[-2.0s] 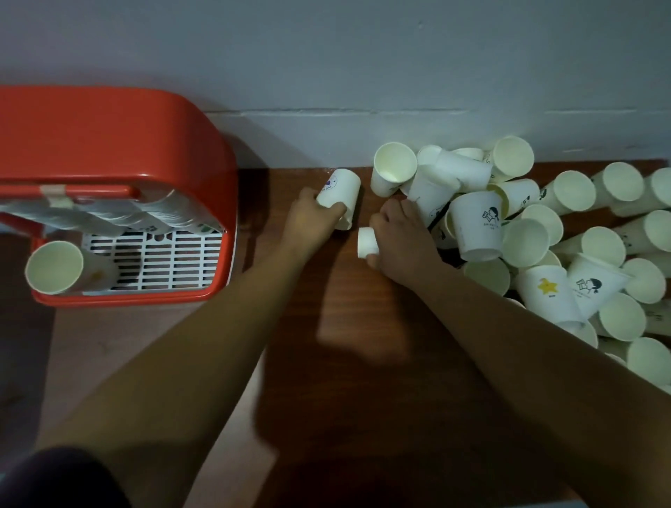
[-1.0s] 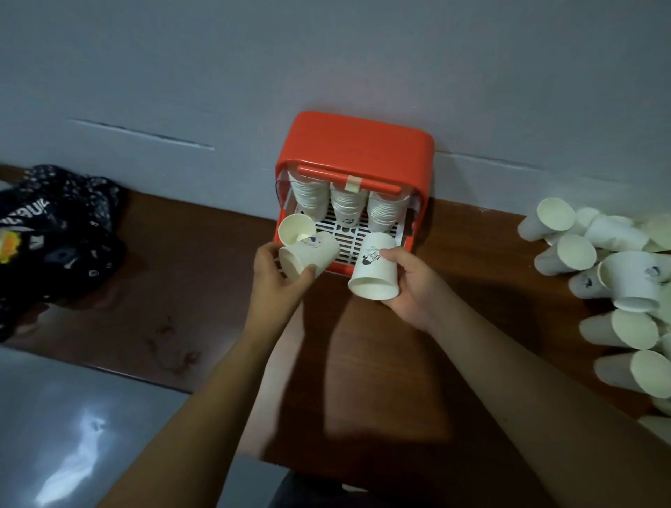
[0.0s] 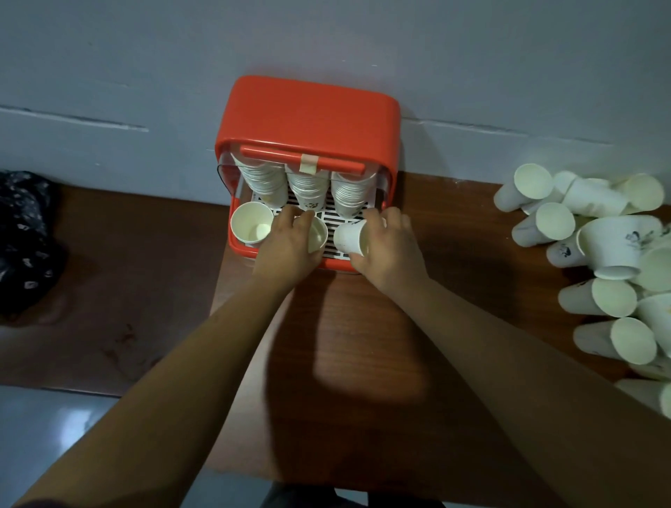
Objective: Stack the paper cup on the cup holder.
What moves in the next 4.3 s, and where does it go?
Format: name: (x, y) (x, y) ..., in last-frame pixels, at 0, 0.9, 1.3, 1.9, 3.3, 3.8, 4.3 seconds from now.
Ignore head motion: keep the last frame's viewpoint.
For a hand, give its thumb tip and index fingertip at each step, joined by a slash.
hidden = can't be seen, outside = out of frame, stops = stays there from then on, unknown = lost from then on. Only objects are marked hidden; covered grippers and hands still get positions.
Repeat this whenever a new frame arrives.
paper cup with cartoon print: (615, 245) (615, 245) (615, 245) (615, 245) (504, 268) (219, 230) (249, 220)
white paper cup with black print: (615, 340) (615, 340) (615, 340) (615, 340) (546, 328) (329, 233) (306, 228)
left hand: (322, 251)/(308, 213) (317, 249)/(302, 211) (326, 258)/(316, 226) (596, 309)/(591, 278) (482, 258)/(469, 267) (233, 236)/(200, 206) (259, 243)/(244, 196)
right hand: (355, 256)/(370, 214) (336, 253)/(358, 214) (397, 282)/(425, 250) (651, 365)/outside (559, 347)/(569, 342) (327, 253)/(343, 213) (297, 248)/(306, 204)

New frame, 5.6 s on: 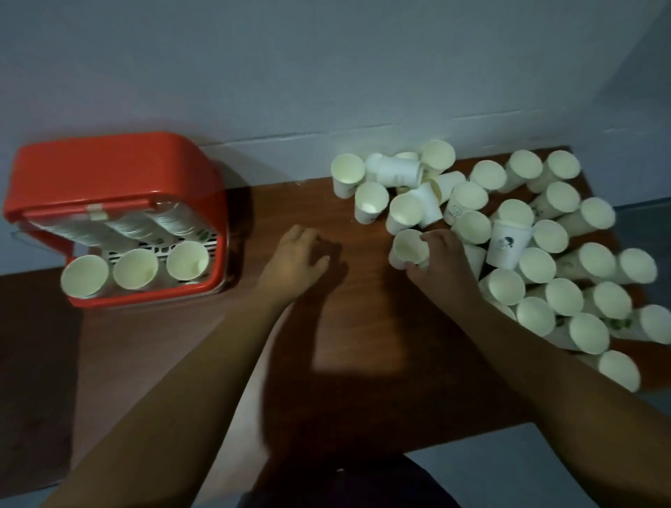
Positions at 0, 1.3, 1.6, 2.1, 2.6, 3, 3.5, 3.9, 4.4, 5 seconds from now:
paper cup with blue print: (370, 201) (223, 291) (24, 287) (54, 264) (89, 269) stops
white paper cup: (409, 248) (260, 265) (135, 265) (136, 260) (130, 266) stops
white paper cup: (398, 172) (398, 172) (398, 172) (398, 172) (398, 172) (398, 172) (398, 172) (398, 172) (397, 170) (386, 166)
left hand: (325, 257)/(319, 240) (203, 288)/(193, 297) (1, 296)/outside (55, 278)/(30, 271) (93, 289)/(67, 257) (94, 291)/(71, 257) (81, 287)/(56, 257) (210, 266)/(205, 256) (360, 178)/(336, 146) (357, 187)/(337, 155)
right hand: (407, 267)/(424, 242) (241, 285)/(247, 242) (105, 291)/(121, 243) (111, 282)/(123, 239) (117, 284)/(122, 244) (125, 285)/(130, 247) (128, 278)/(138, 243) (321, 230)/(339, 204) (401, 178)/(414, 143) (391, 179)/(394, 151)

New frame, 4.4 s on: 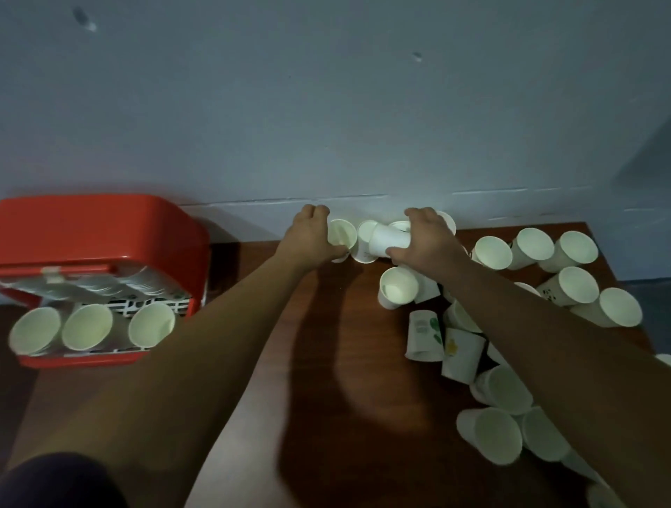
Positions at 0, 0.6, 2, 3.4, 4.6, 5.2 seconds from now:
white paper cup: (340, 238) (332, 242) (43, 332) (35, 325) stops
white paper cup: (390, 241) (378, 236) (74, 311) (93, 318) stops
paper cup with line drawing: (366, 242) (366, 242) (366, 242) (366, 242) (297, 264) (96, 352)
white paper cup with dark print: (397, 287) (397, 287) (397, 287) hidden (336, 293) (156, 348)
left hand: (346, 250)/(325, 213) (343, 258)/(325, 223) (35, 354)/(21, 312) (257, 322)/(259, 296) (290, 272)/(276, 249) (80, 332)/(88, 299)
right hand: (390, 253)/(407, 217) (381, 253)/(386, 223) (35, 341)/(62, 290) (342, 295)/(369, 274) (325, 308)/(337, 264) (134, 376)/(139, 310)

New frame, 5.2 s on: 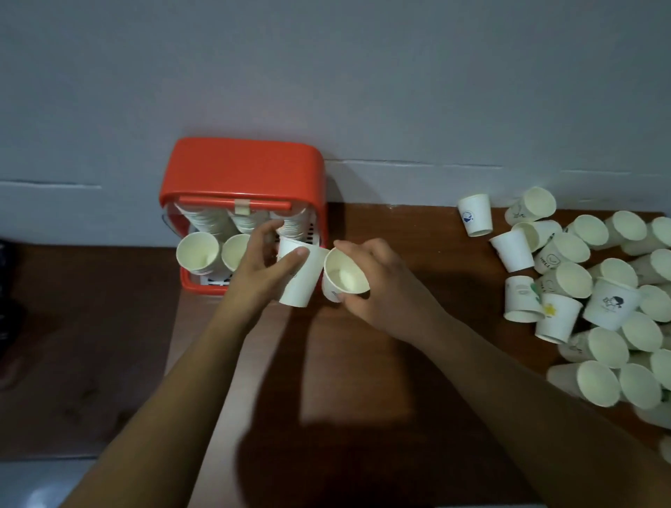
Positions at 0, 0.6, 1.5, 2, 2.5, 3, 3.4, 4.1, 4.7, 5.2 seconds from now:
paper cup with line drawing: (299, 272) (163, 234) (196, 255) (206, 256) stops
white paper cup with dark print: (344, 274) (229, 243) (233, 260) (241, 253) (247, 253) stops
white paper cup: (584, 382) (584, 382) (584, 382) (584, 382) (584, 382) (584, 382) (595, 380) (541, 365) (341, 339) (173, 257)
paper cup with green leaf print: (636, 384) (636, 384) (636, 384) (636, 384) (636, 384) (636, 384) (636, 384) (646, 409) (471, 355) (276, 247)
left hand: (305, 251)/(290, 228) (166, 249)/(134, 222) (214, 269)/(189, 230) (218, 275)/(189, 233) (236, 293)/(203, 268) (518, 349)/(496, 328) (640, 422)/(598, 359) (567, 391)/(549, 343) (373, 363)/(331, 324) (193, 282)/(150, 243)
right hand: (339, 293)/(340, 240) (230, 264)/(241, 217) (234, 279)/(242, 240) (236, 274)/(254, 238) (360, 310)/(378, 281) (610, 377)/(627, 356) (668, 426)/outside (666, 422)/outside (491, 354)/(502, 356) (264, 266)/(278, 221)

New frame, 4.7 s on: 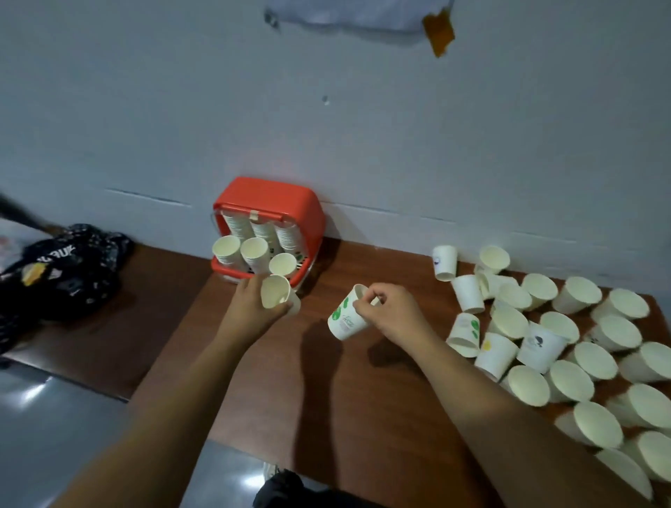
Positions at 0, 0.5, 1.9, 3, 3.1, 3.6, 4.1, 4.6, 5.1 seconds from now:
white paper cup: (278, 293) (206, 234) (230, 249) (224, 248) stops
paper cup with green leaf print: (351, 312) (261, 235) (253, 255) stops
paper cup with blue logo: (445, 262) (445, 262) (445, 262) (445, 262) (445, 262) (434, 267) (365, 259) (249, 245) (204, 227)
white paper cup: (468, 293) (468, 293) (468, 293) (466, 286) (463, 286) (454, 290) (406, 271) (279, 249) (242, 229)
left hand: (287, 303)/(269, 275) (209, 247)/(196, 222) (230, 261)/(229, 232) (423, 254)/(412, 254) (438, 247)/(424, 254) (438, 261)/(431, 264) (366, 248)/(360, 248) (243, 231)/(239, 227) (206, 234)/(197, 216)
right hand: (353, 303)/(360, 306) (246, 239)/(262, 217) (243, 261)/(258, 239) (455, 288)/(475, 277) (456, 285)/(474, 277) (450, 289)/(471, 277) (398, 262)/(421, 248) (262, 243)/(285, 222) (228, 239)/(247, 215)

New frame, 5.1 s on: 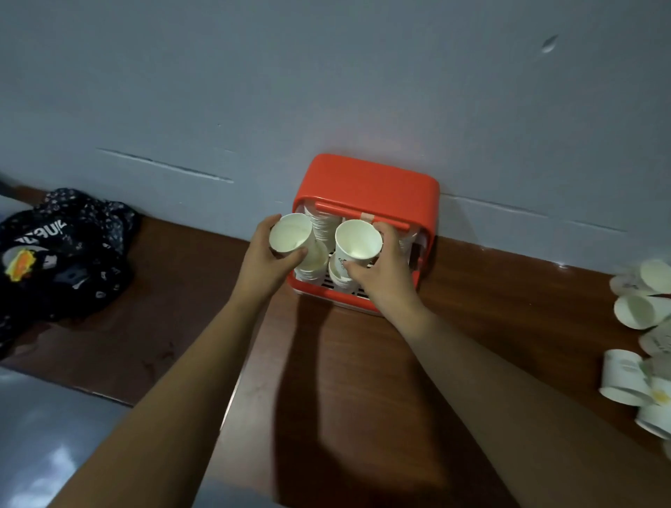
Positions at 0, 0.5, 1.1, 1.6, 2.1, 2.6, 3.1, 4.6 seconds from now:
paper cup with blue logo: (292, 237) (309, 255) (310, 256) (310, 256) (310, 256) (310, 256) (310, 256) hidden
white paper cup: (356, 245) (345, 266) (347, 268) (347, 268) (347, 268) (347, 268) (347, 268) hidden
paper cup with green leaf print: (626, 377) (626, 377) (626, 377) (626, 377) (641, 382) (630, 374) (583, 353) (312, 252)
paper cup with cartoon print: outside outside outside outside outside outside outside (346, 263)
left hand: (302, 252)/(282, 221) (319, 271)/(304, 235) (321, 282)/(309, 258) (551, 354)/(529, 338) (654, 378)/(616, 375) (638, 388)/(590, 365) (558, 359)/(524, 329) (315, 280)/(305, 238)
right hand: (343, 265)/(367, 226) (340, 282)/(359, 253) (390, 292)/(407, 268) outside outside outside outside (340, 288)/(354, 244)

